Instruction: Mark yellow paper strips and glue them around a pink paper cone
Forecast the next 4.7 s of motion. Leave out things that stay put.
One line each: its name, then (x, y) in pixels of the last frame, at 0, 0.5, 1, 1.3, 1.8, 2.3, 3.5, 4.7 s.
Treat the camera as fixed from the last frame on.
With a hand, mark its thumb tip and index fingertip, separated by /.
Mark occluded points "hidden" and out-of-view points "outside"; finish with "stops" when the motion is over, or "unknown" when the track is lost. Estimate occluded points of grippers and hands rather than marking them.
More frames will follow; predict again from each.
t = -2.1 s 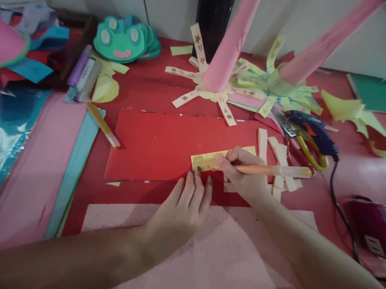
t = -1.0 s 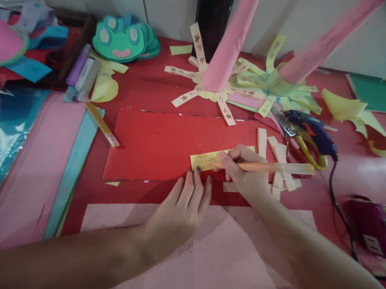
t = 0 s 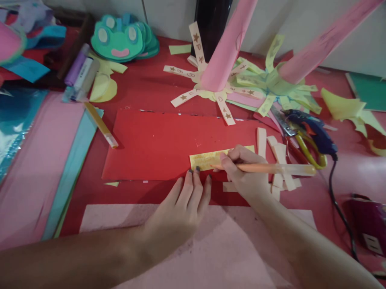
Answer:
right hand: (221, 155)/(233, 171) (221, 155)/(232, 171) (227, 147)/(230, 166) (220, 150)/(231, 169) (220, 152)/(230, 170) (220, 154)/(231, 172) (222, 153)/(232, 171) (224, 150)/(232, 171)

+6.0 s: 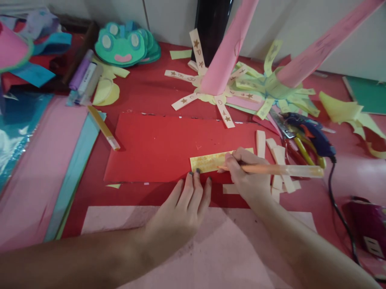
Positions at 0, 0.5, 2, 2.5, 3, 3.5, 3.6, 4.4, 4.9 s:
orange marker pen: (271, 169) (283, 169) (280, 169) (271, 166) (280, 173) (275, 173) (268, 169) (262, 169) (264, 170)
right hand: (226, 154)/(236, 172) (236, 145)/(239, 165) (237, 145)/(237, 162) (229, 146)/(234, 166) (235, 146)/(238, 165) (228, 151)/(233, 168) (225, 151)/(231, 168) (220, 152)/(230, 169) (221, 152)/(232, 169)

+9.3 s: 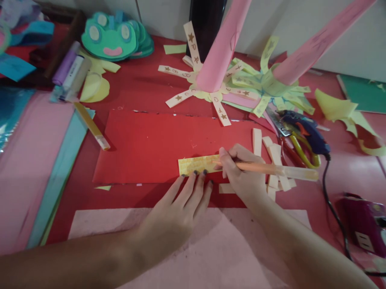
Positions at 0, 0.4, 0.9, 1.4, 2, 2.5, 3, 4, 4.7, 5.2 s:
orange marker pen: (266, 169) (269, 167) (267, 168) (267, 168) (273, 164) (271, 166) (272, 166) (272, 167) (267, 168) (259, 162)
right hand: (220, 150)/(229, 170) (222, 149)/(230, 171) (222, 149)/(230, 170) (221, 149)/(230, 171) (228, 147)/(235, 167) (225, 148)/(233, 169) (226, 148)/(233, 169) (227, 152)/(238, 169) (214, 154)/(221, 165) (218, 151)/(229, 163)

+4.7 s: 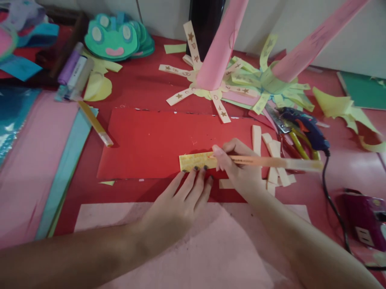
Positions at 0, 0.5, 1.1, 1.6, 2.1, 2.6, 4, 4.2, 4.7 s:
orange marker pen: (265, 161) (257, 156) (260, 162) (262, 167) (269, 161) (265, 169) (264, 171) (263, 171) (265, 168)
left hand: (195, 200)/(209, 181) (195, 205)/(207, 181) (215, 197)/(215, 180) (214, 198)/(214, 180) (214, 199)/(215, 180) (212, 202)/(215, 179) (214, 206)/(216, 178) (215, 205)/(215, 178) (213, 201)/(213, 182)
right hand: (213, 150)/(221, 160) (218, 146)/(229, 158) (217, 156)/(225, 159) (217, 157)/(227, 160) (220, 155)/(230, 162) (216, 160)/(224, 169) (216, 161)/(226, 171) (216, 162)/(226, 172) (217, 159)/(228, 170)

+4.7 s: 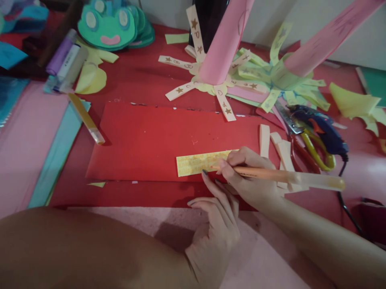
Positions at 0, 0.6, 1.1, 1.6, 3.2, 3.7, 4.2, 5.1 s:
orange marker pen: (276, 175) (278, 178) (277, 175) (282, 174) (279, 168) (277, 166) (285, 168) (279, 171)
left hand: (213, 208)/(214, 186) (219, 218)/(214, 185) (212, 209)/(216, 185) (214, 204)/(215, 185) unknown
right hand: (220, 161)/(231, 174) (220, 160)/(232, 173) (220, 161)/(232, 174) (222, 162)/(233, 172) (226, 153)/(232, 164) (226, 153)/(231, 160) (231, 150)/(240, 165) (239, 149)/(237, 152)

